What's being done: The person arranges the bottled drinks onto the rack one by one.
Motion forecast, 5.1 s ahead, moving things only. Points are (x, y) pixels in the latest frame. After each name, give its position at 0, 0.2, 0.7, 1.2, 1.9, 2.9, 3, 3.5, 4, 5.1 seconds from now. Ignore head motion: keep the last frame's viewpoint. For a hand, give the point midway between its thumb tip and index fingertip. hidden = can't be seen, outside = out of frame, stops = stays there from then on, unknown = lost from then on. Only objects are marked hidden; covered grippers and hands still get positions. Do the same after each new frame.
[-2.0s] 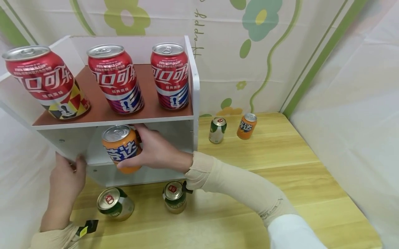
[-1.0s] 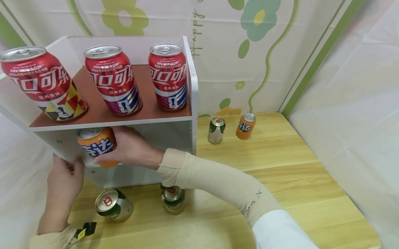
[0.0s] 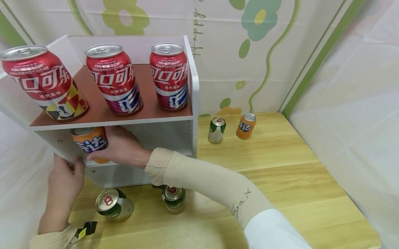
right hand: (87, 138) (85, 138) (83, 138) (79, 136) (77, 136) (117, 160) (123, 164) (165, 167) (192, 171) (253, 113)

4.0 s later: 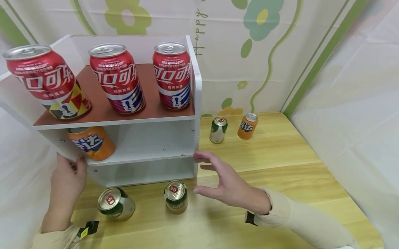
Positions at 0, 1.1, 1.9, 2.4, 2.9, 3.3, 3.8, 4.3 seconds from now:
right hand: (195, 171) (256, 113) (265, 101) (260, 110) (253, 118) (249, 120) stops

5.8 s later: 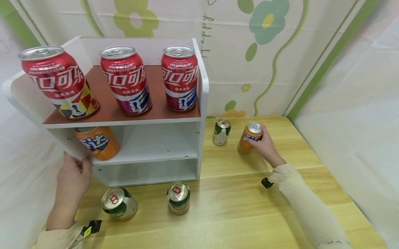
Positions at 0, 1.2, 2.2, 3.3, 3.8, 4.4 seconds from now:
orange Fanta can: (251, 137) (238, 160) (199, 170) (160, 146) (147, 141) (139, 140)
right hand: (250, 132) (233, 159) (193, 170) (152, 142) (139, 132) (130, 128)

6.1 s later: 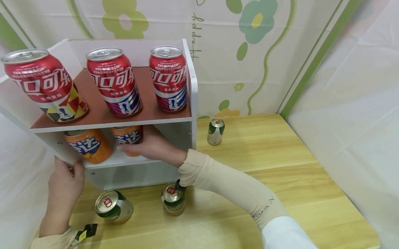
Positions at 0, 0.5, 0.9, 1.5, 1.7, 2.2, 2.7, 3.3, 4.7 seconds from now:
right hand: (119, 131) (132, 132) (144, 143) (172, 161) (183, 158) (209, 141) (227, 120) (229, 117) (214, 126)

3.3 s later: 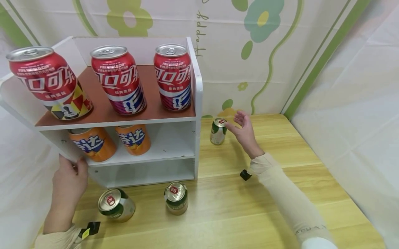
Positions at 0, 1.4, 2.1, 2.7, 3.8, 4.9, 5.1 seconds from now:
green and white can: (218, 131) (218, 130) (218, 131) (218, 134) (219, 146) (212, 173) (207, 178)
right hand: (232, 117) (217, 126) (217, 127) (218, 129) (217, 142) (209, 171) (203, 176)

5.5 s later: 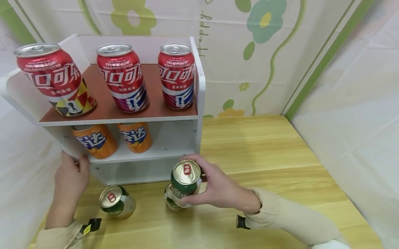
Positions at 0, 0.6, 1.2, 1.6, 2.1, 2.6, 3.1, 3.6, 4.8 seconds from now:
green and white can: (186, 183) (150, 187) (142, 182) (137, 182) (132, 181) (133, 184) (137, 178) (135, 173) hidden
right hand: (179, 182) (142, 186) (135, 183) (132, 182) (128, 183) (130, 186) (132, 173) (129, 170) unknown

